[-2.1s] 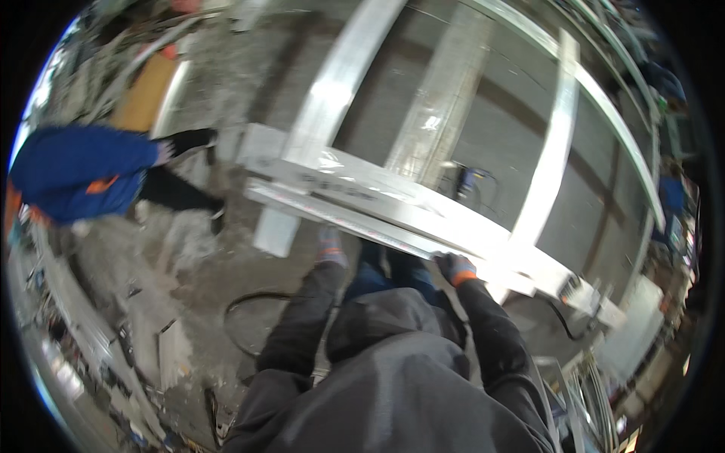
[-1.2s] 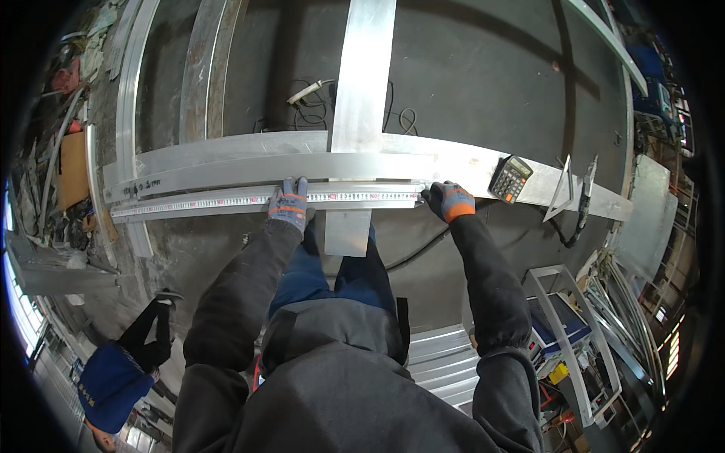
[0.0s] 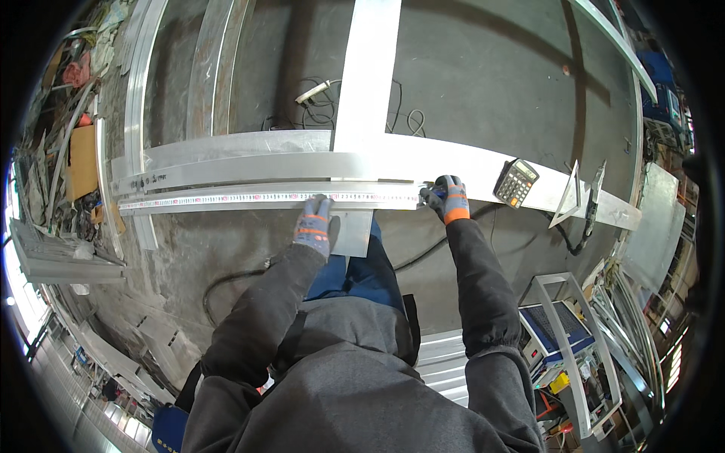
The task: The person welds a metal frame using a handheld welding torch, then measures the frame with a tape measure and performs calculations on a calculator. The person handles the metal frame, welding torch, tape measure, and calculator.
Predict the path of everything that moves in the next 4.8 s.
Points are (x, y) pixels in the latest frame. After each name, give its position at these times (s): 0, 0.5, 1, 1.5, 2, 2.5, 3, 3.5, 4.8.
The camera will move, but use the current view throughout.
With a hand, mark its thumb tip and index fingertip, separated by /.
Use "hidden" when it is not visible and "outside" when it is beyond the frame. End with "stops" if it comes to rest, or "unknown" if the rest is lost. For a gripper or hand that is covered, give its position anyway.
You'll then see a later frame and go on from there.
black desktop calculator: (517, 183) (517, 183) (517, 183) (517, 183) (517, 183) (517, 183) (503, 180) (467, 206) (261, 310)
left hand: (327, 224)/(327, 198) (358, 215)/(360, 200) (343, 220)/(358, 220) (364, 245)/(376, 254) (382, 236)/(396, 204) (384, 226)/(395, 199) (367, 261)/(364, 248) (373, 245)/(393, 242) (236, 298)/(275, 284)
right hand: (423, 194)/(437, 182) (447, 185)/(452, 177) (349, 251)/(346, 229) (374, 262)/(369, 256) (452, 259)/(447, 252) (459, 251)/(452, 248) (523, 173)/(527, 167) (497, 199)/(493, 191) (278, 357)/(254, 353)

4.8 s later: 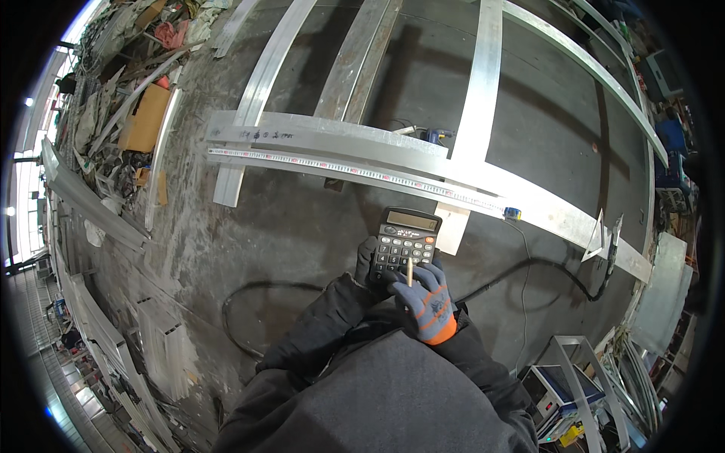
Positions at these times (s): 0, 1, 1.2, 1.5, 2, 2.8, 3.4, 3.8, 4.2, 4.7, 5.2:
black desktop calculator: (404, 246) (412, 247) (414, 248) (419, 248) (418, 248) (418, 253) (411, 257) (417, 265) stops
short wooden pencil: (409, 272) (462, 256) (456, 255) (441, 261) (461, 269) (477, 259) (492, 242) (475, 215) (493, 212) stops
left hand: (373, 236)/(413, 233) (377, 224)/(428, 231) (388, 229)/(430, 233) (390, 231)/(433, 236) (394, 226)/(438, 227) (387, 227)/(432, 237) (384, 238)/(427, 241) (383, 252)/(425, 258) stops
right hand: (401, 302)/(391, 283) (443, 277)/(440, 263) (434, 283)/(435, 266) (425, 288)/(423, 271) (446, 294)/(443, 279) (452, 278)/(455, 261) (493, 238)/(488, 237) (475, 218)/(478, 216) (490, 211)/(493, 208) stops

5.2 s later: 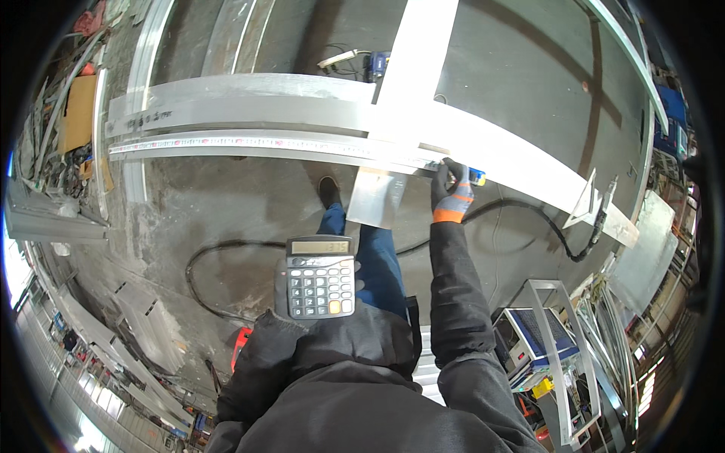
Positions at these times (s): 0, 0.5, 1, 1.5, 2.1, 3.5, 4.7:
black desktop calculator: (321, 277) (321, 277) (320, 277) (310, 273) (298, 271) (315, 274) (307, 279)
short wooden pencil: (446, 169) (448, 168) (449, 167) (449, 236) (367, 288) (307, 311) (346, 296)
left hand: (279, 256)/(341, 249) (277, 259)/(342, 249) (281, 255)/(343, 249) (256, 240)/(339, 240) (247, 240)/(320, 242) (264, 247)/(342, 240) (254, 244)/(334, 249)
right hand: (443, 166)/(447, 162) (444, 166)/(449, 162) (448, 166)/(451, 164) (432, 250)/(427, 238) (344, 316)/(339, 304) (316, 343)/(297, 332) (334, 327)/(323, 314)

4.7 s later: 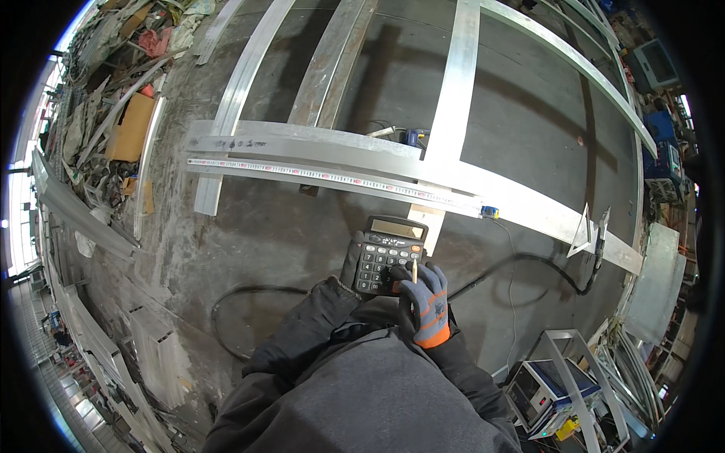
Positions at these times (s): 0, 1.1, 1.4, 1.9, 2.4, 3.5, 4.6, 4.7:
black desktop calculator: (389, 256) (391, 255) (391, 253) (388, 257) (386, 256) (388, 256) (245, 278) (242, 277)
short wooden pencil: (415, 271) (414, 277) (393, 282) (433, 271) (436, 276) (453, 257) hidden hidden
left hand: (355, 227)/(409, 235) (352, 226)/(413, 234) (358, 227)/(414, 237) (354, 228)/(411, 236) (360, 224)/(412, 233) (356, 226)/(411, 232) (218, 273)/(238, 255) (216, 272)/(236, 254)
right hand: (401, 303)/(398, 283) (398, 310)/(396, 291) (388, 313)/(380, 295) (416, 298)/(416, 285) (426, 298)/(418, 288) (440, 282)/(434, 268) (268, 253)/(263, 251) (264, 253)/(260, 252)

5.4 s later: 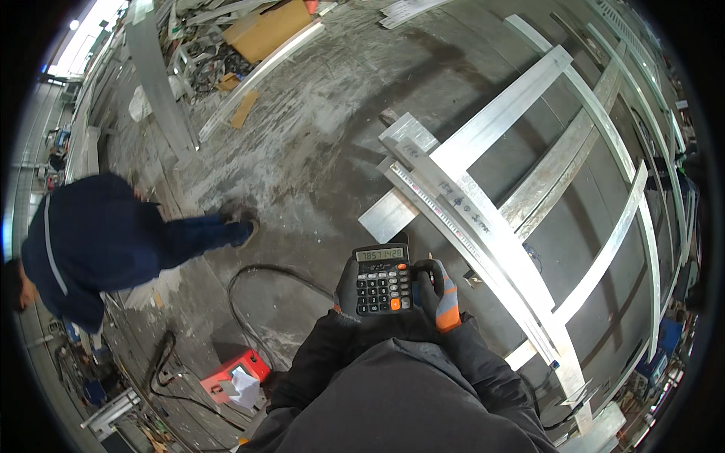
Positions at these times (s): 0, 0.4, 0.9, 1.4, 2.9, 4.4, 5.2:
black desktop calculator: (383, 279) (389, 238) (386, 216) (385, 233) (433, 290) (452, 289) (447, 288)
short wooden pencil: (432, 280) (439, 245) (437, 224) (432, 251) (490, 309) (482, 311) (480, 308)
left hand: (366, 260)/(396, 256) (374, 214)/(400, 214) (383, 189)/(403, 195) (384, 219)/(400, 226) (425, 253)/(439, 265) (443, 256)/(451, 253) (438, 256)/(444, 253)
right hand: (421, 274)/(418, 266) (429, 242)/(424, 236) (413, 242)/(419, 224) (400, 260)/(416, 245) (463, 319)/(477, 306) (457, 324)/(464, 314) (453, 323)/(462, 313)

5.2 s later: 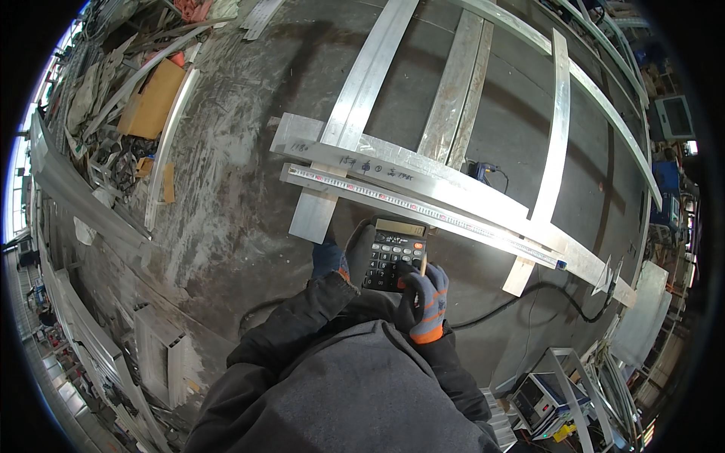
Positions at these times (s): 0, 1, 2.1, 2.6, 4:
short wooden pencil: (424, 264) (390, 272) (438, 278) (439, 273) (407, 269)
left hand: (367, 230)/(375, 223) (367, 231)/(371, 220) (370, 224)/(404, 228) (367, 220)/(406, 225) (370, 229)/(374, 222)
right hand: (404, 291)/(406, 278) (388, 301)/(382, 284) (426, 296)/(421, 292) (425, 294)/(419, 284) (396, 297)/(393, 280)

